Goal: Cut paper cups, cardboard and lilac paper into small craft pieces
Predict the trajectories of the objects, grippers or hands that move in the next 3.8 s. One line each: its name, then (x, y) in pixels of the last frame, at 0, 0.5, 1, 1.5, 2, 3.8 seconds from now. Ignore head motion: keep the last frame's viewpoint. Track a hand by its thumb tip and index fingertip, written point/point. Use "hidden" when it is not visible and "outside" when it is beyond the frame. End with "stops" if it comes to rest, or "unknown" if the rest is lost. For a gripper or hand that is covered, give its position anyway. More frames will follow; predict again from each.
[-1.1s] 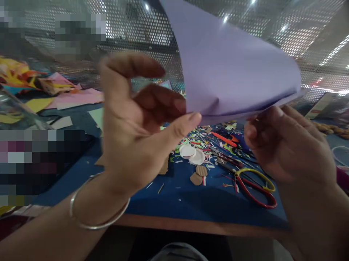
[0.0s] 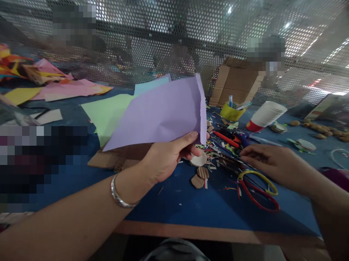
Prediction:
lilac paper sheet: (164, 116) (169, 117) (182, 120) (198, 125) (200, 131) (171, 141)
small dark thread snips: hidden hidden (241, 123) (253, 118) (235, 126) (226, 160)
left hand: (198, 132)/(200, 143) (190, 137)/(195, 139) (198, 146)/(202, 158) (214, 166)/(218, 186) (234, 130)/(237, 99) (148, 82)/(155, 96)
right hand: (241, 157)/(241, 159) (231, 161)/(232, 160) (233, 130)/(235, 128) (239, 118)/(242, 131) (221, 132)/(223, 140) (228, 155)/(224, 175)

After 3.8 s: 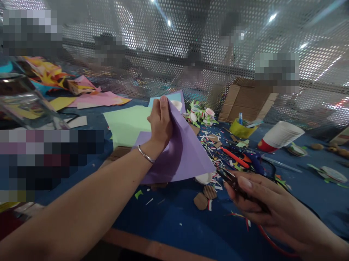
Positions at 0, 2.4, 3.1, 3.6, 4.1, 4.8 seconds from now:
lilac paper sheet: (177, 154) (180, 150) (179, 147) (168, 136) (243, 95) (208, 142)
small dark thread snips: (232, 181) (229, 177) (227, 175) (224, 176) (247, 180) (225, 174)
left hand: (162, 99)/(167, 111) (162, 99)/(167, 109) (168, 100)/(161, 107) (213, 136)/(202, 147) (238, 129)/(218, 146) (210, 146)/(199, 155)
right hand: (234, 176)/(229, 198) (227, 167)/(226, 189) (223, 165)/(223, 186) (224, 172)/(224, 191) (249, 181)/(239, 195) (224, 170)/(223, 189)

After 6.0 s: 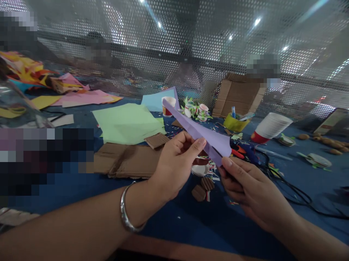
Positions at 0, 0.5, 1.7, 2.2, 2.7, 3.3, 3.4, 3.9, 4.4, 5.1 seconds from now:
lilac paper sheet: (204, 136) (203, 134) (200, 133) (198, 132) (196, 126) (200, 133) (200, 133) (200, 136) (200, 135) (199, 138)
small dark thread snips: (220, 157) (221, 156) (221, 156) (223, 157) (226, 159) (222, 163) (222, 164) (221, 162) stops
left hand: (209, 138)/(205, 144) (213, 142)/(208, 139) (216, 145)/(210, 135) (212, 144)/(209, 138) (211, 142)/(207, 128) (204, 150)/(203, 141) (203, 151)/(202, 143) (209, 156)/(207, 149) (208, 155)/(209, 149) (215, 160)/(216, 156)
right hand: (221, 157)/(223, 178) (222, 155)/(222, 174) (221, 160)/(224, 174) (224, 157)/(223, 174) (229, 158)/(224, 175) (224, 157)/(221, 177) (223, 158)/(221, 178) (220, 157)/(220, 177) stops

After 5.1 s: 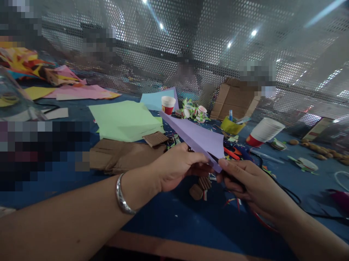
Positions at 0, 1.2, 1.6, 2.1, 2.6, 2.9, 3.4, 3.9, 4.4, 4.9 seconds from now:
lilac paper sheet: (198, 138) (193, 134) (201, 130) (203, 133) (202, 137) (203, 137) (203, 138) (199, 133) stops
small dark thread snips: (216, 160) (216, 159) (219, 156) (216, 156) (217, 155) (216, 155) (215, 156) (217, 153) stops
left hand: (213, 160)/(214, 156) (220, 165)/(220, 164) (209, 132)/(204, 144) (205, 126)/(198, 135) (204, 130)/(195, 146) (204, 130)/(192, 150) (204, 130)/(193, 152) (209, 141)/(210, 152) (215, 151)/(215, 161) (213, 144)/(213, 152)
right hand: (217, 158)/(219, 182) (218, 159)/(222, 177) (220, 157)/(225, 176) (218, 157)/(220, 174) (217, 156)/(222, 176) (217, 156)/(221, 175) (216, 158)/(217, 174) (217, 155)/(217, 170) (219, 155)/(216, 168) (220, 155)/(219, 172)

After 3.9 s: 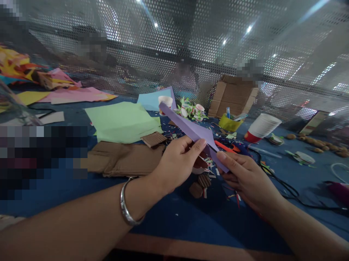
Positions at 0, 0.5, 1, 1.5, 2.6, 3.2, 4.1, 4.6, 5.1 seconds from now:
lilac paper sheet: (196, 131) (199, 130) (198, 130) (200, 132) (201, 130) (202, 131) (202, 133) (203, 134) (201, 130)
left hand: (207, 139)/(209, 150) (213, 149)/(213, 159) (210, 142)/(211, 150) (210, 142)/(208, 152) (216, 146)/(215, 160) (217, 145)/(215, 162) (209, 137)/(207, 149) (207, 139)/(208, 148) (214, 141)/(212, 150)
right hand: (215, 153)/(216, 168) (217, 153)/(214, 165) (218, 152)/(218, 170) (218, 153)/(220, 170) (221, 152)/(224, 170) (221, 153)/(215, 163) (216, 153)/(209, 166) (214, 153)/(207, 161) (219, 153)/(215, 167)

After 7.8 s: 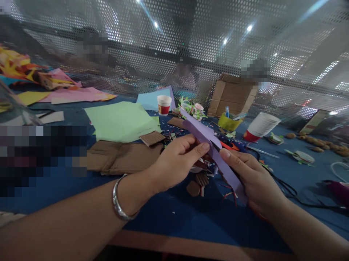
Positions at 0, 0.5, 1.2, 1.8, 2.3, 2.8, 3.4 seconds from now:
lilac paper sheet: (203, 132) (203, 127) (209, 123) (214, 126) (214, 124) (219, 123) (219, 124)
left hand: (215, 145)/(213, 150) (207, 128)/(205, 138) (208, 129)/(205, 137) (209, 132)/(207, 141) (210, 133)/(211, 142) (212, 138)/(214, 141) (212, 140)/(215, 144)
right hand: (218, 151)/(214, 167) (218, 150)/(226, 173) (217, 153)/(219, 173) (217, 153)/(220, 174) (219, 150)/(225, 174) stops

